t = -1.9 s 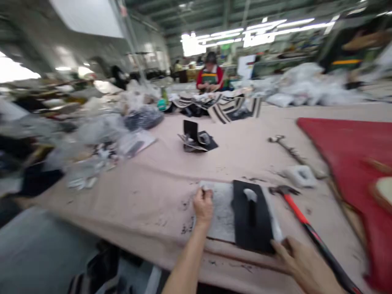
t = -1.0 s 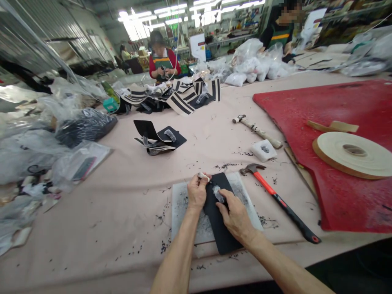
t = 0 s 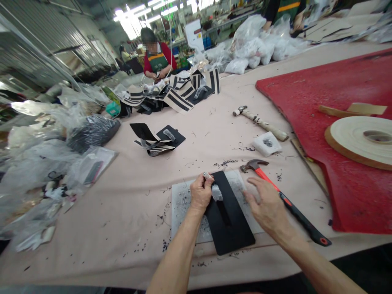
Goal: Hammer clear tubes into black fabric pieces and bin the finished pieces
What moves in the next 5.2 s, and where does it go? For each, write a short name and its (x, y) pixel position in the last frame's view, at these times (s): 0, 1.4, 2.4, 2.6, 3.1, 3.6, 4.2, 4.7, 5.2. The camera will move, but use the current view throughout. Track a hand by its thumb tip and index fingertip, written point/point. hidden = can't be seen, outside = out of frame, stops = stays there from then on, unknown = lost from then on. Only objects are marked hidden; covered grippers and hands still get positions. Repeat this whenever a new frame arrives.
red-handled claw hammer: (285, 200) (280, 186) (288, 199) (288, 199) (288, 199) (288, 199) (285, 195) (250, 187) (258, 190)
small metal punch tool: (206, 176) (212, 179) (169, 173) (177, 178) (201, 179) (203, 178) (208, 179) (206, 181) (209, 182)
black fabric piece with wrapped handle: (227, 212) (227, 212) (225, 177) (230, 200) (221, 215) stops
left hand: (211, 178)/(212, 177) (214, 181)/(217, 179) (174, 171)/(176, 173) (182, 177)/(183, 178) (205, 178)/(206, 177) (206, 178)/(207, 177) (211, 181)/(213, 180) (212, 181)/(212, 184) (213, 182)/(214, 184)
right hand: (248, 193)/(249, 182) (275, 189)/(283, 194) (233, 183)/(227, 176) (230, 192)/(230, 184) (213, 208)/(215, 201) (213, 208)/(214, 204) (281, 197)/(285, 199) (244, 188)/(250, 191) (249, 195)/(257, 199)

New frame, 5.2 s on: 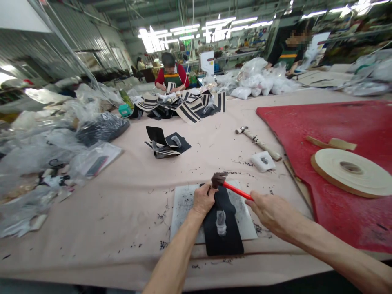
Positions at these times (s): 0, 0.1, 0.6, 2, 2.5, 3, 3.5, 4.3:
red-handled claw hammer: (254, 199) (259, 196) (268, 180) stops
small metal punch tool: (211, 187) (211, 184) (211, 185) (187, 195) (189, 193) (186, 192) (185, 193) (204, 178)
black fabric piece with wrapped handle: (178, 143) (178, 143) (178, 143) (178, 143) (178, 143) (175, 142) (193, 149) (219, 217)
black fabric piece with striped back: (162, 151) (162, 151) (162, 151) (162, 151) (155, 153) (152, 186) stops
left hand: (214, 187)/(214, 189) (214, 187)/(215, 188) (215, 187)/(214, 190) (189, 194)/(191, 198) (191, 194)/(193, 197) (189, 192)/(192, 195) (188, 192)/(189, 192) (208, 180)/(206, 177)
right hand: (247, 199)/(253, 204) (252, 197)/(258, 204) (228, 208)/(220, 195) (166, 161)/(170, 148) (166, 157)/(166, 158) (174, 147)/(174, 143) (191, 146)/(189, 145) (224, 222)/(218, 206)

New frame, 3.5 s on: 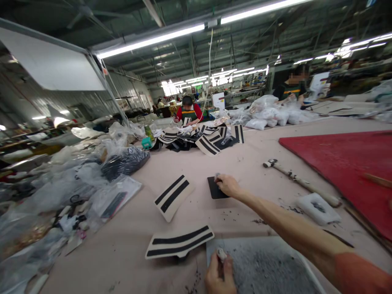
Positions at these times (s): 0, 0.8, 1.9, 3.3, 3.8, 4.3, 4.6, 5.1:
red-handled claw hammer: (340, 239) (340, 239) (340, 239) (358, 288) outside stops
small metal punch tool: (220, 256) (247, 235) (255, 241) (261, 244) (260, 246) (228, 218) (224, 236) (265, 239)
black fabric piece with wrapped handle: (219, 187) outside outside outside outside outside outside outside
left hand: (226, 256)/(224, 254) (254, 239)/(248, 232) (261, 246)/(260, 243) (265, 253)/(267, 254) (265, 252)/(266, 252) (242, 219)/(237, 222) (236, 236)/(231, 238) (271, 244)/(267, 238)
right hand: (219, 184)/(216, 183) outside/(276, 290) outside/(280, 288) (352, 293)/outside outside/(285, 284) (285, 293)/(270, 285) (291, 271)/(283, 254) outside/(281, 274)

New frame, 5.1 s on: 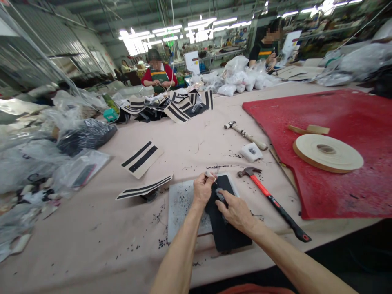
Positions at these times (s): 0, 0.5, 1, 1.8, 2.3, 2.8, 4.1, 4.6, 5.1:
red-handled claw hammer: (271, 199) (271, 199) (269, 192) (267, 170) (266, 187) (208, 219) stops
small metal punch tool: (209, 176) (210, 178) (214, 180) (217, 181) (216, 181) (214, 182) hidden hidden (184, 198)
black fabric piece with striped back: (145, 189) (145, 189) (145, 189) (145, 189) (145, 189) (145, 189) (147, 189) (150, 186) (223, 198)
left hand: (212, 177)/(212, 175) (213, 179)/(213, 178) (217, 183)/(218, 183) (217, 184)/(219, 185) (218, 184)/(219, 185) (217, 184)/(218, 185) (192, 194)/(195, 193) (196, 194)/(195, 193) (192, 194)/(191, 200)
right hand: (219, 201)/(218, 193) (217, 206)/(218, 197) (252, 192)/(256, 185) (253, 170)/(259, 176) (256, 188)/(261, 198) (224, 197)/(217, 194) (161, 183)/(161, 185) (158, 185)/(159, 186) (227, 197)/(229, 192)

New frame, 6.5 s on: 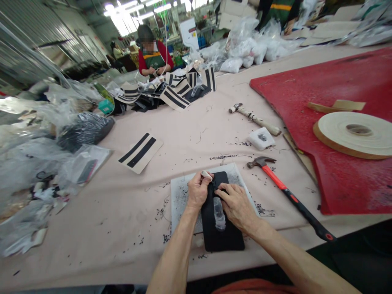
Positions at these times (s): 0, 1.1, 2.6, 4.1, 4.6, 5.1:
red-handled claw hammer: (287, 193) (287, 193) (260, 182) (300, 211) stops
small metal punch tool: (206, 175) (205, 173) (211, 179) (179, 181) (181, 187) (181, 190)
black fabric piece with striped back: (220, 212) (221, 211) (225, 213) (259, 194) hidden hidden
left hand: (210, 176)/(210, 174) (209, 173)/(210, 175) (213, 181)/(216, 181) (183, 181)/(185, 182) (187, 187)/(187, 188) (187, 188)/(188, 190)
right hand: (223, 198)/(215, 193) (219, 216)/(214, 195) (249, 180)/(257, 183) (228, 189)/(234, 189) unknown

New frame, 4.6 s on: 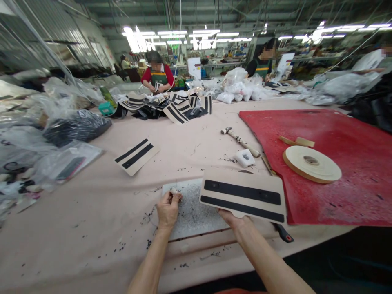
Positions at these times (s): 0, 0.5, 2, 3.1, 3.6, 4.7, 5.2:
red-handled claw hammer: (276, 224) (276, 224) (276, 224) (252, 181) (256, 164) (261, 201) (261, 201)
small metal punch tool: (173, 192) (173, 195) (200, 178) (205, 179) (206, 181) (182, 176) hidden
black fabric piece with striped back: hidden hidden (211, 212) (214, 212) (214, 212) (211, 210) outside
left hand: (179, 193)/(178, 194) (179, 193)/(179, 196) (203, 178)/(203, 177) (207, 182)/(209, 182) (208, 183)/(210, 183) (188, 176)/(187, 179) unknown

